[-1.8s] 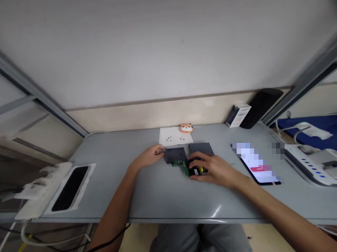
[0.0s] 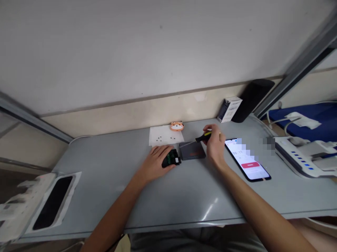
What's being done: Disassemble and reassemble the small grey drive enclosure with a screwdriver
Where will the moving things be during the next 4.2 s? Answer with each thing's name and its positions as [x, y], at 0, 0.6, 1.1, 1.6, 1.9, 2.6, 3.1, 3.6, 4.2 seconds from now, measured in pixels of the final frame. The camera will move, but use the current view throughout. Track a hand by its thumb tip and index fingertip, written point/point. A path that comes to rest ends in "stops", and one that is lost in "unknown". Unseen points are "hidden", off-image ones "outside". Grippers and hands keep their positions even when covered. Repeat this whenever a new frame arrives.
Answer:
black and yellow screwdriver: [200, 139] [191, 137] [191, 136] [193, 139] [189, 143] [189, 144] [190, 144] [192, 148] [192, 149]
left hand: [174, 165]/[175, 148] [173, 165]/[175, 150] [174, 164]/[176, 151] [172, 158]/[172, 149] [168, 153]/[169, 151] [168, 153]/[168, 151] [169, 158]/[169, 151] [172, 164]/[175, 152] [172, 164]/[175, 153]
right hand: [211, 124]/[204, 131] [196, 128]/[191, 136] [201, 124]/[194, 133] [201, 124]/[195, 135] [197, 128]/[192, 140] [195, 130]/[191, 140] [196, 130]/[192, 142] [193, 135]/[191, 147] [191, 136]/[190, 148]

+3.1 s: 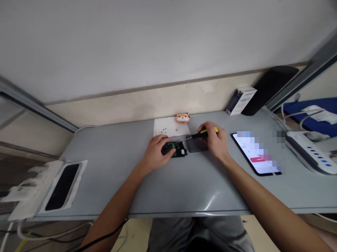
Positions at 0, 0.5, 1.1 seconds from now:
left hand: [173, 149]/[173, 142] [176, 155]/[179, 144] [176, 156]/[179, 145]
right hand: [204, 120]/[199, 133] [200, 126]/[198, 139] [198, 127]/[196, 140]

